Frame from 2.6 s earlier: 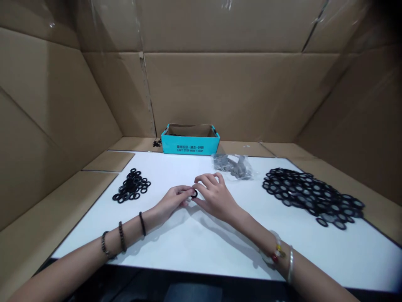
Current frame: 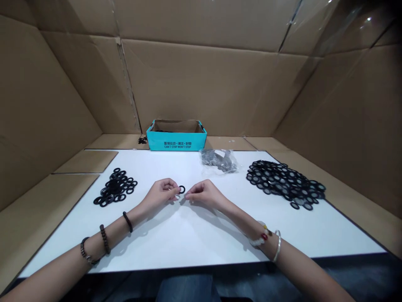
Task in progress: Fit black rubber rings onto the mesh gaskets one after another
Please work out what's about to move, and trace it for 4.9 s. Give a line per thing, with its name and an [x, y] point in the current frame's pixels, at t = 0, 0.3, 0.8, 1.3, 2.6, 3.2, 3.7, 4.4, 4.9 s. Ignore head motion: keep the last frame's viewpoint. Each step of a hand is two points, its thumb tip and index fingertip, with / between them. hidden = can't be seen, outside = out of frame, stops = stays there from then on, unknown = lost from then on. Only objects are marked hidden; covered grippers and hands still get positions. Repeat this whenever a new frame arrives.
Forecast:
round metal mesh gasket: [183, 199] [185, 194] [184, 193] [183, 190] [184, 194] [183, 193] hidden hidden [180, 192]

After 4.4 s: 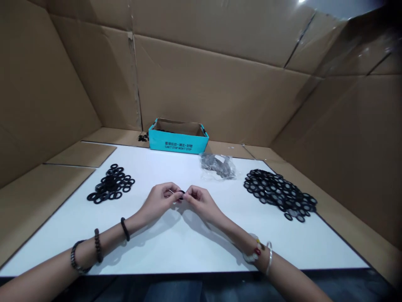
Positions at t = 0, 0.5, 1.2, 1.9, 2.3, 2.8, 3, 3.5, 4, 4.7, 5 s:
black rubber ring: [182, 195] [182, 194] [182, 196] [184, 201] [225, 167] hidden hidden hidden hidden hidden hidden
round metal mesh gasket: hidden [182, 195] [182, 197] [211, 177] [225, 167] hidden hidden hidden hidden hidden hidden
black rubber ring: hidden hidden hidden hidden hidden hidden hidden [136, 159] [176, 182] [176, 184] [177, 185]
left hand: [185, 195]/[183, 197] [187, 195]/[184, 198] [186, 197]/[185, 199] [184, 204]/[184, 205] [159, 170]/[152, 160] [124, 169]/[118, 167] unknown
right hand: [185, 194]/[190, 202] [187, 196]/[188, 204] [187, 198]/[186, 206] [188, 204]/[179, 194] [225, 170]/[225, 165] unknown

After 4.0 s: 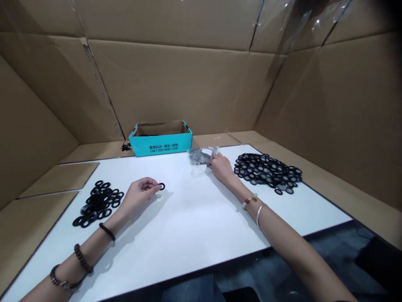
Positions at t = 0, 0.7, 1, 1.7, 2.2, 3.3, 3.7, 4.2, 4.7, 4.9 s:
black rubber ring: [161, 186] [163, 189] [163, 189] [169, 192] [174, 196] [175, 198] [174, 198] [177, 199] [173, 204] [173, 205]
round metal mesh gasket: hidden hidden hidden [179, 200] [175, 198] [176, 199] [174, 199] [177, 200] [174, 204] [173, 206]
left hand: [164, 186]/[158, 188] [165, 188]/[160, 190] [165, 189]/[160, 191] [170, 191]/[166, 195] [175, 195]/[172, 197] [176, 199]/[175, 202] [171, 199]/[172, 202] [176, 199]/[176, 202] [172, 204]/[174, 207] [170, 203]/[172, 207]
right hand: [212, 164]/[212, 166] [210, 165]/[212, 167] [211, 165]/[211, 168] [188, 186]/[187, 188] [176, 198]/[180, 191] [175, 196]/[176, 201] [178, 199]/[177, 202] [177, 202]/[180, 205] [177, 201]/[180, 207] [177, 204]/[180, 211]

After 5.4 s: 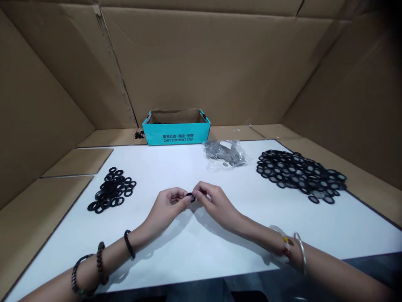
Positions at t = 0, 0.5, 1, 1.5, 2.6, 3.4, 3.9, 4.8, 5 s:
black rubber ring: [191, 197] [189, 198] [189, 201] [188, 195] [190, 206] [192, 204] [191, 202] stops
left hand: [193, 198]/[192, 201] [192, 197]/[190, 201] [195, 202]/[191, 206] [191, 197]/[189, 200] [193, 209]/[194, 211] [196, 206]/[191, 208] [194, 204]/[192, 205] [193, 201]/[191, 205] [192, 198]/[193, 201]
right hand: [194, 192]/[196, 200] [193, 198]/[197, 206] [191, 203]/[200, 210] [191, 199]/[200, 207] [196, 207]/[182, 205] [189, 214]/[191, 197] [191, 207]/[191, 197] [193, 209]/[185, 193] [190, 207]/[188, 195]

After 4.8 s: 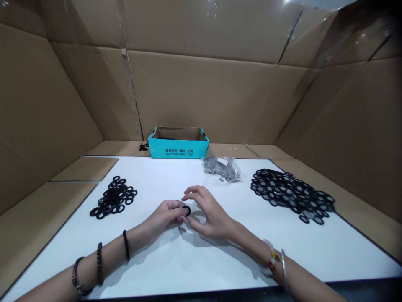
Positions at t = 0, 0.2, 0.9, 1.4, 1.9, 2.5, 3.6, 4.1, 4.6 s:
right hand: [189, 219]/[183, 203] [186, 217]/[186, 206] [183, 216]/[185, 213] [188, 212]/[185, 205] [187, 214]/[185, 206] [191, 217]/[185, 209] [188, 219]/[183, 200] [188, 219]/[181, 203] [190, 217]/[181, 203]

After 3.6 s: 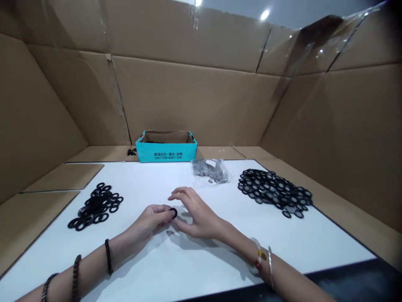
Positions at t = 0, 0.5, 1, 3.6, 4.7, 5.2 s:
black rubber ring: hidden hidden hidden [173, 189] [174, 198] [176, 201]
round metal mesh gasket: hidden hidden hidden hidden [201, 183] [177, 201]
left hand: [175, 214]/[171, 221] [175, 213]/[173, 219] [174, 214]/[175, 217] [170, 191]/[172, 193] [175, 195]/[172, 199] [176, 197]/[173, 200]

